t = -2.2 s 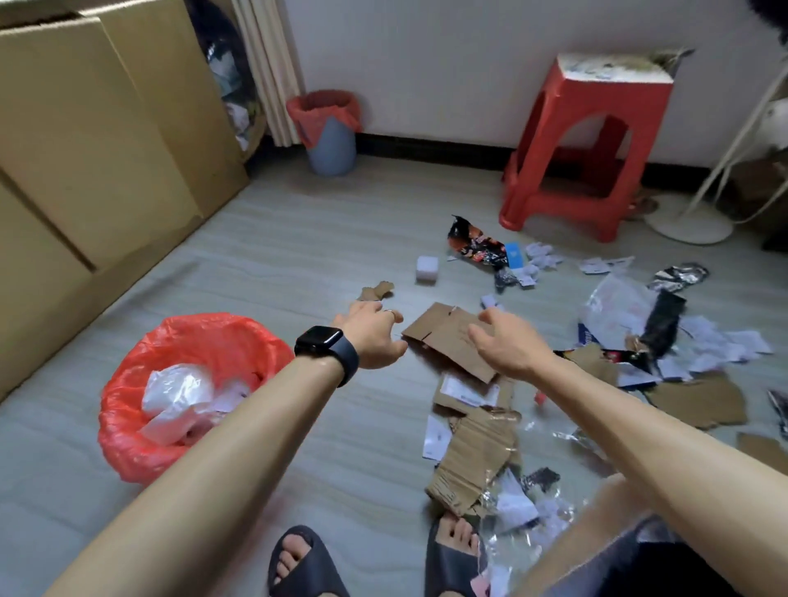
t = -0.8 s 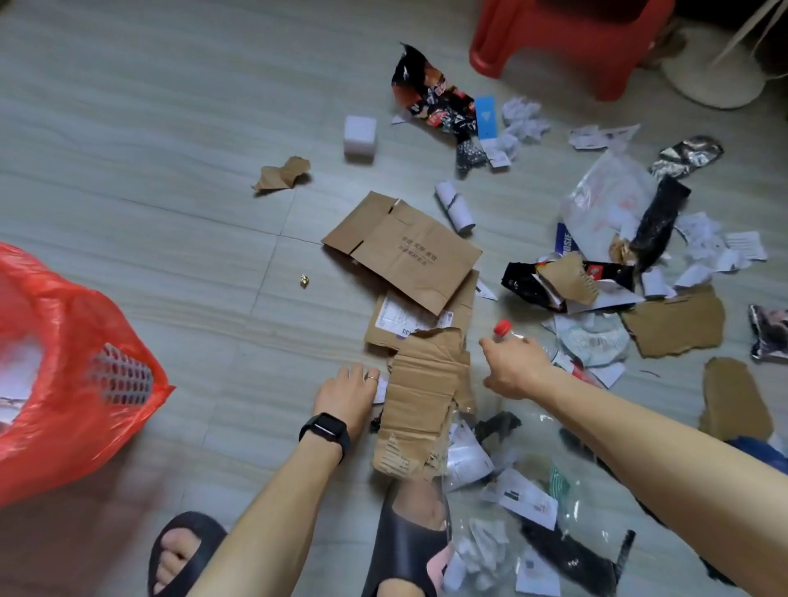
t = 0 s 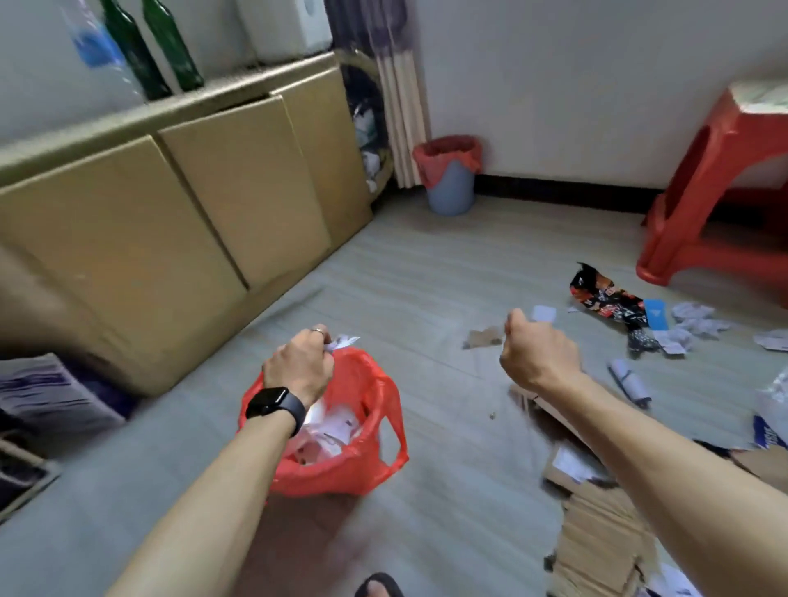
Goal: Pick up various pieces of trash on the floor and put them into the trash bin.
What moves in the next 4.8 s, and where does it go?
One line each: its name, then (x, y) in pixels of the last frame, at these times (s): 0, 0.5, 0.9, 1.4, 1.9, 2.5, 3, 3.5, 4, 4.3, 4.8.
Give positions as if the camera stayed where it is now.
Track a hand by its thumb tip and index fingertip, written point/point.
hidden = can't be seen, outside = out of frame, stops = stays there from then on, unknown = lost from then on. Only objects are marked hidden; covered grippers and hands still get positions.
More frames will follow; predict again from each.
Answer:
white paper slip: (343, 342) (314, 444) hidden hidden hidden hidden hidden hidden hidden hidden hidden
clear plastic sheet: (568, 476) (424, 401) (449, 423) (428, 311) (435, 359) (445, 374) (428, 388) (412, 348) (421, 363) (426, 384) (409, 361)
left hand: (324, 347)/(326, 340) (338, 384)/(324, 350) (408, 367)/(405, 361) (358, 313)/(362, 315) (351, 337)/(341, 323) (368, 356)/(367, 355) (344, 317)/(347, 337) (350, 332)/(350, 341) (322, 350)/(333, 338) (347, 355)/(343, 353) (343, 349)/(333, 328)
right hand: (518, 340)/(516, 333) (469, 335)/(453, 329) (498, 306)/(483, 308) (502, 344)/(515, 338) (522, 352)/(507, 323) (518, 334)/(518, 317) (519, 305)/(521, 317) (501, 351)/(498, 343) (519, 326)/(506, 317) (520, 319)/(496, 336) (501, 341)/(496, 320)

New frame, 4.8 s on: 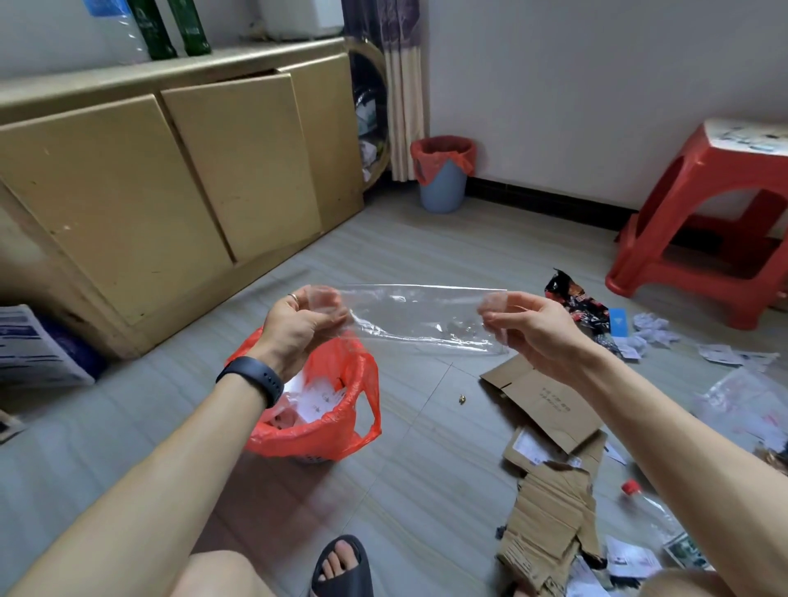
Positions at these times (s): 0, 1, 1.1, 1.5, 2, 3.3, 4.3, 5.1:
clear plastic sheet: (412, 318) (404, 323) (404, 324) (394, 363) (428, 350) (412, 356) (392, 348) (320, 402)
left hand: (344, 316)/(336, 296) (314, 320)/(340, 310) (315, 306)/(345, 315) (333, 345)/(332, 327) (405, 316)/(366, 283) (424, 354)/(415, 335) (390, 351)/(386, 334) (344, 406)/(321, 378)
right hand: (487, 321)/(484, 303) (483, 317)/(475, 309) (486, 321)/(475, 317) (485, 366)/(456, 352) (422, 337)/(422, 338) (434, 316)/(427, 319) (419, 346)/(397, 335) (336, 377)/(341, 360)

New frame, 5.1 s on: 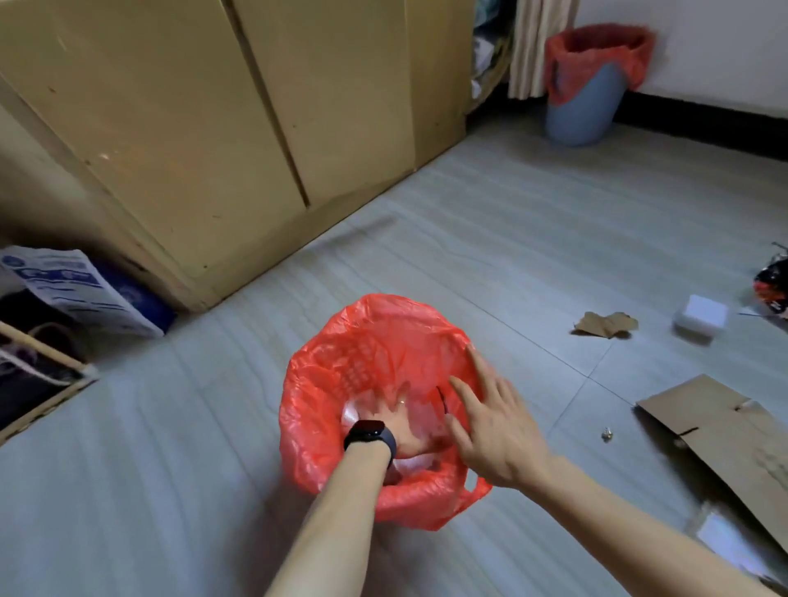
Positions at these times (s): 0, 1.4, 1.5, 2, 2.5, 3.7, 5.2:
clear plastic sheet: (412, 425) (397, 428) stops
white printed label: outside outside outside outside outside outside (423, 361)
small white paper piece: hidden hidden hidden hidden outside outside (360, 411)
left hand: (446, 437)/(413, 383) (758, 565)/(732, 517) outside/(759, 576) outside/(646, 590) outside outside (367, 423)/(358, 386)
right hand: (447, 415)/(451, 379) outside/(766, 588) outside outside outside outside (462, 409)/(453, 382)

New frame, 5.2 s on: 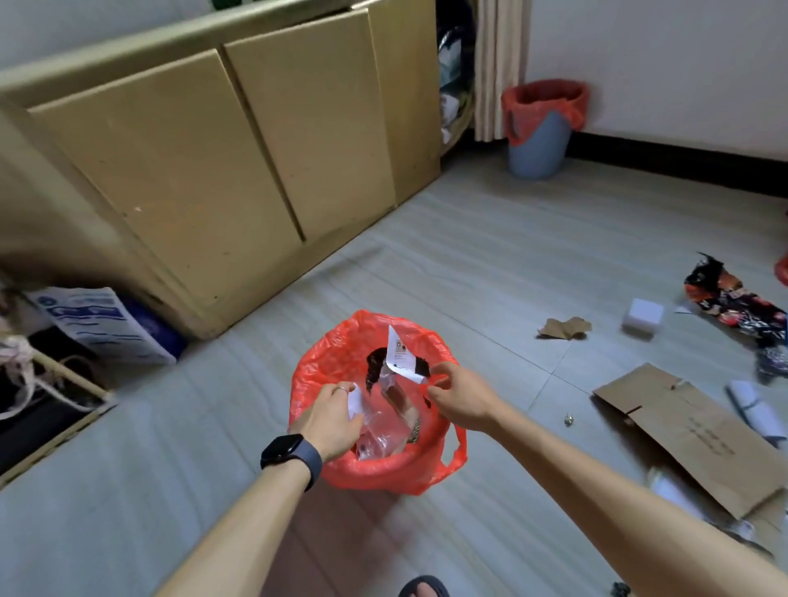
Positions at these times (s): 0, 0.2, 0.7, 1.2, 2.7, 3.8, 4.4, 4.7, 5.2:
white paper with colored logos: outside outside outside hidden outside (418, 369) (349, 420) (352, 426) (356, 435)
green and white wrapper with paper: outside outside outside outside outside (568, 362) (400, 390) (401, 387) (403, 383)
left hand: (360, 409)/(352, 382) (425, 403)/(420, 373) outside/(777, 533) outside (677, 594)/outside (384, 357)/(414, 361) (332, 394)/(333, 380) (443, 371)/(447, 350) (514, 461)/(514, 438)
right hand: (435, 391)/(428, 373) (484, 416)/(476, 402) outside outside outside (579, 368)/(583, 369) (414, 397)/(427, 358) (537, 420)/(551, 389) (627, 492)/(630, 469)

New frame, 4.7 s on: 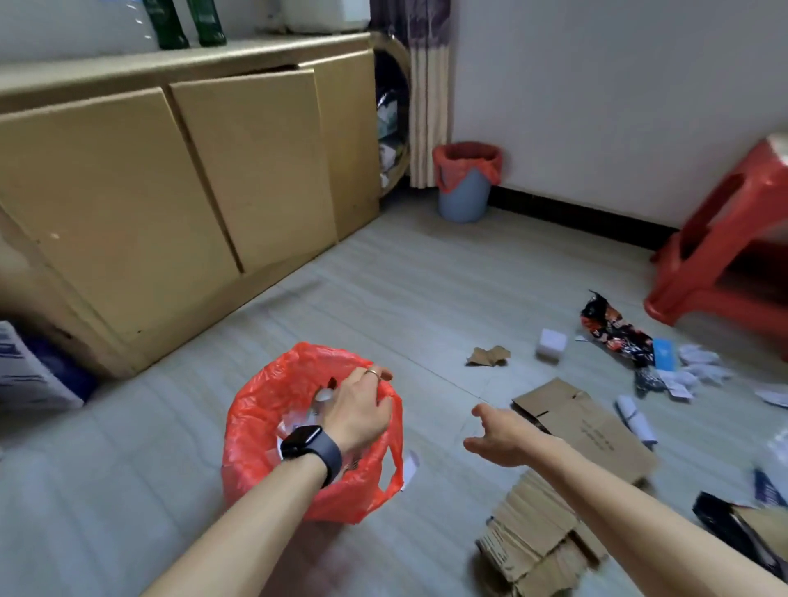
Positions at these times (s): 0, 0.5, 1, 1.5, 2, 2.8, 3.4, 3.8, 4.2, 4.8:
tiny white paper scrap: (409, 468) (409, 468) (404, 478) (416, 488) (451, 489) hidden hidden hidden hidden hidden
small gold piece: (500, 442) (500, 442) (507, 455) (516, 471) (461, 450) hidden hidden hidden hidden hidden
crumpled white tissue: outside outside outside outside outside outside outside outside outside (694, 542)
black wrapper with white slip: outside outside outside outside outside outside outside outside outside (763, 575)
left hand: (384, 396)/(388, 376) (449, 480)/(449, 459) (423, 476)/(431, 463) (432, 501)/(428, 491) (450, 479)/(456, 467) (433, 457)/(437, 419) outside outside outside (682, 517)/(669, 508)
right hand: (466, 437)/(478, 410) (543, 499)/(546, 479) (501, 456)/(491, 444) (513, 465)/(509, 462) (462, 453)/(459, 446) (499, 455)/(508, 425) outside outside outside outside

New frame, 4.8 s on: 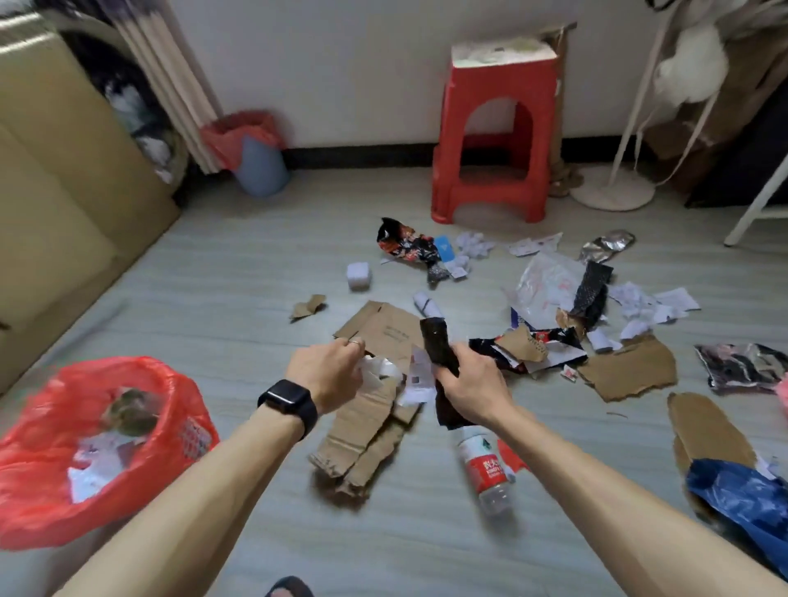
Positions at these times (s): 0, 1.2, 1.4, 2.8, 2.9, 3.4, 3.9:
crumpled white tissue: (377, 370) (69, 476) stops
black wrapper with white slip: (441, 369) (89, 453) stops
silver foil bag: hidden hidden hidden (629, 560) (621, 565) outside (622, 510)
folded white paper with blue mark: hidden hidden hidden (653, 542) (637, 532) (630, 530) hidden
small black scrap: hidden hidden hidden outside outside outside (581, 572)
left hand: (358, 358)/(356, 357) (208, 400)/(210, 366) (398, 412)/(400, 385) (556, 529)/(556, 514) (554, 527)/(556, 507) (547, 573)/(552, 527) (559, 552)/(545, 491)
right hand: (434, 363)/(443, 365) (277, 367)/(289, 349) (447, 405)/(457, 393) (659, 558)/(665, 553) (636, 562)/(656, 530) outside (579, 565)/(612, 534)

